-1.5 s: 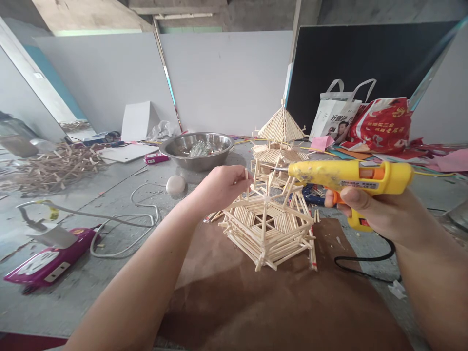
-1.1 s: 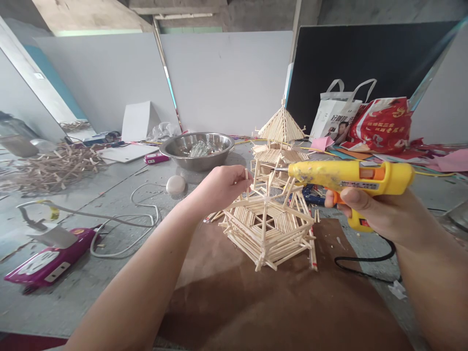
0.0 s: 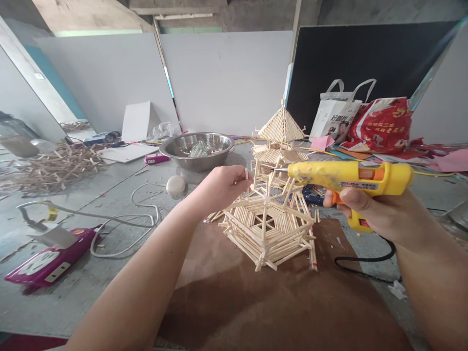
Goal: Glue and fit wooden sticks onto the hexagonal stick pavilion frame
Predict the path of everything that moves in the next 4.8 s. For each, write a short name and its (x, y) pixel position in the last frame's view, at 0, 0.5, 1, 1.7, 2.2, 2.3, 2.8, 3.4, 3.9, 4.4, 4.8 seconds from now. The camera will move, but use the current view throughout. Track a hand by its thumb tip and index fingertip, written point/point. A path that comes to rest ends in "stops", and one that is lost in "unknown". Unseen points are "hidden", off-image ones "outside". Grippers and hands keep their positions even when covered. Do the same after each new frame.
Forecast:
yellow hot glue gun: (351, 179) (352, 180) (362, 161) (328, 167) (324, 168) (324, 168) (328, 167) (349, 158) (356, 155) (336, 181) (323, 192)
short wooden stick: hidden hidden hidden hidden hidden hidden hidden (217, 185) (216, 166) (233, 164) (243, 171)
left hand: (249, 183)/(248, 189) (251, 184)/(248, 188) (237, 159)/(231, 175) (243, 215)/(232, 226) (222, 194)/(218, 204) (215, 190)/(214, 196) (220, 202)/(218, 197) (219, 190)/(219, 190) (223, 166)/(218, 169) (235, 157)/(234, 169) (247, 166)/(242, 157)
right hand: (337, 191)/(336, 199) (336, 191)/(335, 198) (363, 164)/(340, 178) (337, 157)/(318, 173) (335, 159)/(315, 176) (335, 159)/(315, 176) (338, 157)/(320, 173) (365, 146)/(334, 164) (377, 149)/(340, 157) (339, 190)/(319, 205) (316, 205)/(315, 219)

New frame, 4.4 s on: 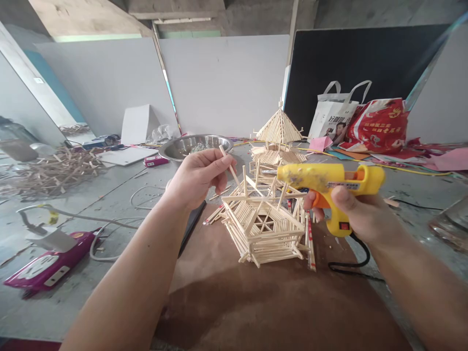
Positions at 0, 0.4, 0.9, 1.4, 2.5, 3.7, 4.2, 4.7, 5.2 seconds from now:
yellow hot glue gun: (331, 182) (318, 193) (319, 193) (331, 172) (316, 193) (315, 194) (315, 194) (316, 195) (319, 192)
short wooden stick: (230, 167) (240, 173) (240, 172) (246, 169) (242, 175) (242, 176) (241, 176) (239, 175) (237, 174)
left hand: (233, 159)/(231, 171) (244, 168)/(239, 159) (244, 167)/(239, 161) (242, 158)/(237, 164) (238, 159)/(238, 165) (238, 158)/(237, 164) (236, 157)/(235, 162) (232, 155)/(232, 160) (230, 155)/(230, 160)
right hand: (334, 191)/(315, 205) (312, 205)/(312, 219) (311, 206)/(308, 217) (349, 171)/(317, 182) (306, 206)/(310, 218) (304, 208)/(315, 221) (305, 208)/(316, 221) (304, 209)/(316, 221) (308, 208)/(303, 212)

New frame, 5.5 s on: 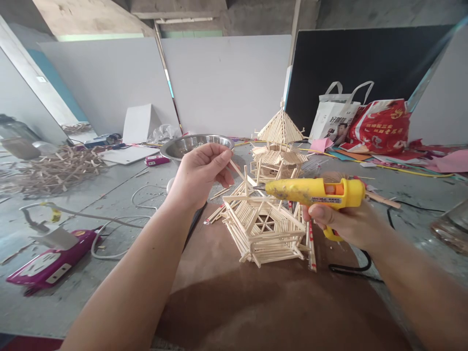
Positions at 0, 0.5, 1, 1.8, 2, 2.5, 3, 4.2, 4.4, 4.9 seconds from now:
yellow hot glue gun: (318, 194) (319, 193) (320, 194) (322, 195) (322, 195) (324, 185) (344, 174) (358, 166) stops
short wooden stick: (239, 174) (238, 173) (238, 172) (237, 172) (237, 172) (240, 175) (250, 187) (258, 184) stops
left hand: (232, 154)/(231, 159) (231, 153)/(231, 158) (229, 152)/(230, 157) (230, 152)/(229, 157) (229, 151)/(228, 157) (234, 157)/(235, 156) (251, 176)/(256, 176) (254, 179)/(259, 178) stops
right hand: (306, 209)/(306, 214) (306, 207)/(308, 214) (310, 210)/(311, 214) (306, 209)/(305, 208) (307, 209)/(308, 211) (312, 196)/(312, 208) (336, 181)/(327, 195) (356, 171)/(338, 196) stops

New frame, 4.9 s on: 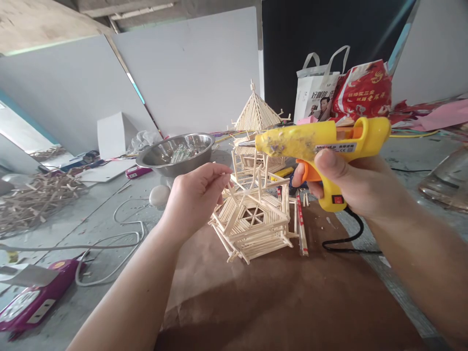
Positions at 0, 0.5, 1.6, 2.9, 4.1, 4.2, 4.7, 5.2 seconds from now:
yellow hot glue gun: (323, 146) (323, 146) (323, 146) (339, 173) (335, 166) (335, 165) (339, 166) (339, 166)
right hand: (316, 154)/(305, 182) (315, 154)/(305, 182) (318, 153)/(308, 185) (339, 162)/(333, 174) unknown

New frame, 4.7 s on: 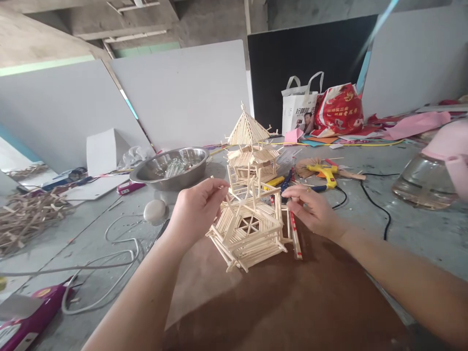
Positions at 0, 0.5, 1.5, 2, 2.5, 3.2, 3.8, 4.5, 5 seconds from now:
short wooden stick: (229, 193) (228, 194) (226, 195) (226, 195) (226, 195) (226, 196) (227, 195) (216, 191) (216, 191)
left hand: (223, 192)/(228, 193) (224, 193)/(230, 192) (224, 193)/(230, 193) (223, 193)/(230, 193) (223, 193)/(230, 193) (223, 193)/(230, 193) (223, 193)/(230, 193) (224, 188)/(223, 178) (223, 189)/(223, 178)
right hand: (290, 204)/(283, 199) (287, 214)/(275, 208) (286, 216)/(275, 212) stops

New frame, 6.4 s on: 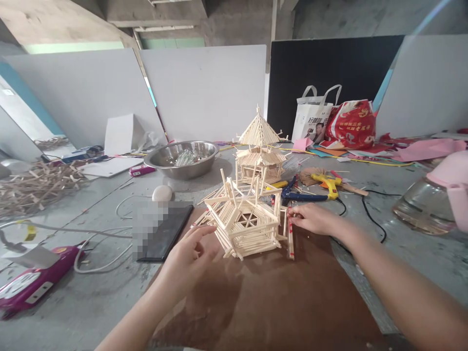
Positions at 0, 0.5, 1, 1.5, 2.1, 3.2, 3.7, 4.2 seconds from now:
hexagonal stick pavilion frame: (245, 222) (245, 222) (247, 220) (247, 214) (244, 206) (207, 192) (244, 219) (249, 228)
long sticks in red-printed wrapper: (290, 235) (290, 235) (290, 235) (290, 235) (290, 235) (292, 220) (304, 206) (318, 218)
left hand: (217, 243)/(217, 232) (229, 243)/(212, 213) (212, 229)/(207, 220) (210, 224)/(213, 219) (220, 228)/(222, 218) (193, 213)/(191, 198) (220, 226)/(224, 216) (222, 236)/(229, 228)
right hand: (291, 219)/(288, 222) (289, 216)/(287, 218) (285, 215)/(283, 214) (287, 212)/(284, 208) (282, 213)/(279, 208) (250, 250)/(246, 226) (285, 223)/(280, 214) (287, 197)/(271, 204)

